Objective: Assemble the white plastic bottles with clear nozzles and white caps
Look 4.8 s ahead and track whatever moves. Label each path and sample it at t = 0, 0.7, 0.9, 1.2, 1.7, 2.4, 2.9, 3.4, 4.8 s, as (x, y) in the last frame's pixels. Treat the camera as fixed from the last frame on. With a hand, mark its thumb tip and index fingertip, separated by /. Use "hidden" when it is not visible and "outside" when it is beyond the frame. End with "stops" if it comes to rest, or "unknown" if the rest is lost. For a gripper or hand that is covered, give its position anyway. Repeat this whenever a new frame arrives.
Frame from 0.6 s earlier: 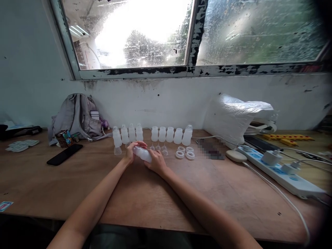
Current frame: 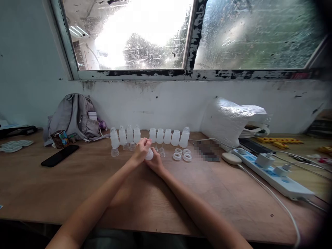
white plastic baby bottle: (149, 154) (145, 129) (145, 130) (145, 135) stops
clear dome bottle cap: (147, 146) (145, 118) (146, 122) (145, 126) stops
white screw ring: (177, 156) (177, 156) (177, 156) (177, 156) (177, 156) (177, 156) (176, 156) (171, 157) (153, 163)
clear silicone nipple: (162, 154) (162, 154) (162, 154) (162, 154) (162, 154) (162, 154) (162, 153) (155, 160) (151, 162)
left hand: (149, 141)/(151, 144) (148, 119)/(146, 116) (148, 122)/(147, 119) (148, 127)/(147, 124) (148, 126)/(146, 120) (144, 160)/(148, 154) (165, 154)/(162, 151) (155, 162)/(154, 159) (148, 165)/(152, 160)
right hand: (143, 158)/(146, 150) (145, 154)/(148, 150) (149, 154)/(148, 153) (150, 155)/(148, 154) (150, 155)/(147, 154) (152, 160)/(150, 160) (178, 153)/(180, 152) (170, 158)/(172, 158) (155, 157)/(155, 159)

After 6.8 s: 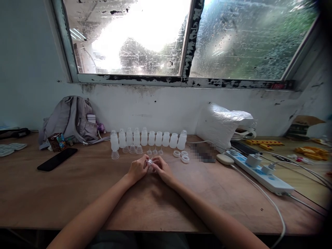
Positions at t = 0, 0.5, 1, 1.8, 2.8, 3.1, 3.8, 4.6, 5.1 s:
white plastic baby bottle: (152, 138) (152, 138) (152, 138) (153, 137) (152, 157) (152, 161) stops
white screw ring: (150, 163) (149, 161) (147, 161) (163, 155) (165, 157) (163, 152) (161, 155) (161, 157) (161, 159)
clear silicone nipple: (150, 164) (150, 162) (152, 161) (166, 154) (167, 156) (166, 151) (165, 153) (165, 157) (165, 158)
left hand: (148, 164)/(149, 161) (147, 162)/(152, 157) (150, 166)/(150, 157) (152, 143)/(152, 138) (151, 150)/(153, 148) (157, 165)/(154, 151) (155, 163)/(151, 154) (154, 165)/(153, 155) (153, 166)/(152, 156)
right hand: (153, 164)/(153, 160) (154, 162)/(156, 162) (155, 162)/(157, 163) (168, 154)/(168, 155) (169, 153)/(167, 153) (170, 151)/(169, 150) (169, 151)/(168, 151) (168, 152)/(171, 160) (166, 155)/(170, 161)

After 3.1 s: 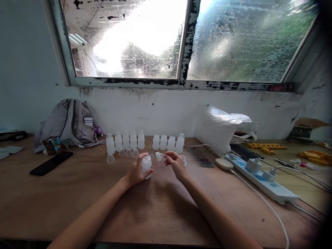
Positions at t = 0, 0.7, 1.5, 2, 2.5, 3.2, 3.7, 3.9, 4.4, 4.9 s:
white plastic baby bottle: (146, 167) (146, 164) (146, 165) (146, 165) (152, 174) (158, 179) (156, 171) (149, 162) (155, 161) (157, 165)
white screw ring: (158, 156) (156, 159) (156, 162) (156, 164) (160, 163) (162, 169) (162, 163) (149, 152) (156, 151) (160, 157)
clear silicone nipple: (162, 156) (160, 158) (160, 162) (160, 163) hidden hidden hidden (150, 147) (156, 148) (161, 154)
left hand: (151, 170)/(148, 156) (149, 169)/(146, 158) (148, 170)/(147, 160) (148, 172)/(147, 161) (153, 166)/(156, 170) (162, 185)/(160, 181) (159, 176)/(154, 169) (154, 171)/(149, 161) (156, 175)/(152, 157) (128, 155)/(123, 147)
right hand: (165, 155)/(165, 155) (164, 156)/(163, 155) (163, 157)/(167, 165) (162, 160)/(165, 166) (163, 157)/(158, 157) (158, 162)/(157, 159) (157, 161)/(160, 155) (152, 165)/(154, 160) (155, 164)/(153, 160) (153, 169)/(158, 160)

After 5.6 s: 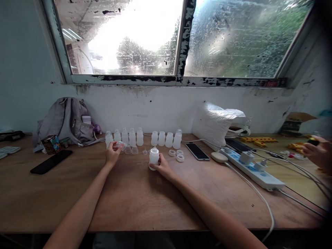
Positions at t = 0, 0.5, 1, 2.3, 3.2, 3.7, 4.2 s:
clear dome bottle cap: (119, 146) (151, 140) (155, 147) (154, 150) (157, 147) (152, 149) (149, 151)
left hand: (122, 145)/(118, 143) (153, 142)/(153, 132) (157, 152)/(153, 140) (165, 148)/(161, 148) (160, 142)/(161, 143) (157, 146)/(156, 144) (146, 158)/(149, 153)
right hand: (151, 165)/(155, 158) (150, 166)/(154, 159) (150, 166)/(154, 159) (150, 166)/(153, 156) (150, 167)/(153, 159) (149, 167)/(151, 159) (147, 171)/(148, 156)

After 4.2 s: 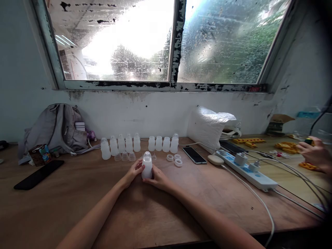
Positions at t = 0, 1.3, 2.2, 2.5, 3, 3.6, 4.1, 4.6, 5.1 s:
white plastic baby bottle: (147, 169) (142, 139) (146, 142) stops
white screw ring: (147, 160) hidden (145, 138) stops
clear dome bottle cap: (147, 157) (145, 134) stops
white screw ring: (170, 158) hidden (170, 158) (164, 161) (158, 163) (158, 163) (149, 166) (153, 164) (152, 164)
clear silicone nipple: hidden (143, 158) (143, 158) (143, 158) (143, 158) (146, 160) (142, 156) (148, 161) (150, 163)
left hand: (145, 166)/(147, 159) (131, 153)/(132, 153) (133, 156)/(133, 153) (135, 159)/(134, 153) (138, 157)/(138, 153) (151, 164)/(150, 162) (142, 156)/(145, 156) (149, 161)/(149, 162) (151, 164)/(152, 159)
right hand: (146, 179)/(146, 162) (143, 134)/(144, 132) (169, 160)/(169, 156) (163, 161)/(163, 158) (158, 167)/(160, 160) (157, 166)/(159, 162) (149, 170)/(152, 164) (151, 169)/(150, 159) (155, 165)/(154, 162)

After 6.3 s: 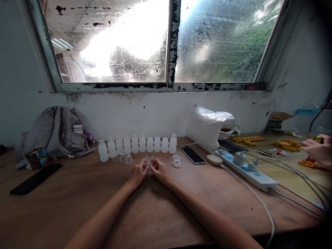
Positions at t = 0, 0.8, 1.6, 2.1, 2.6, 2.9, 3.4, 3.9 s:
white plastic baby bottle: (150, 145) (150, 145) (151, 145) (152, 146) (151, 161) (151, 165) stops
white screw ring: (148, 165) (149, 165) (158, 158) (159, 158) (162, 154) (160, 154) (158, 156) (158, 160)
clear silicone nipple: (147, 164) (151, 165) (161, 158) (163, 157) (165, 154) (163, 154) (161, 154) (161, 157)
left hand: (147, 166)/(148, 162) (146, 163)/(148, 160) (150, 147)/(150, 143) (153, 139)/(152, 139) (149, 153)/(151, 152) (152, 162)/(151, 155) (154, 168)/(151, 159) (154, 169)/(151, 160)
right hand: (151, 165)/(151, 164) (153, 162)/(154, 164) (163, 154)/(163, 156) (164, 154)/(164, 156) (167, 151)/(167, 153) (166, 151)/(165, 152) (164, 152)/(163, 153) (162, 154)/(161, 154)

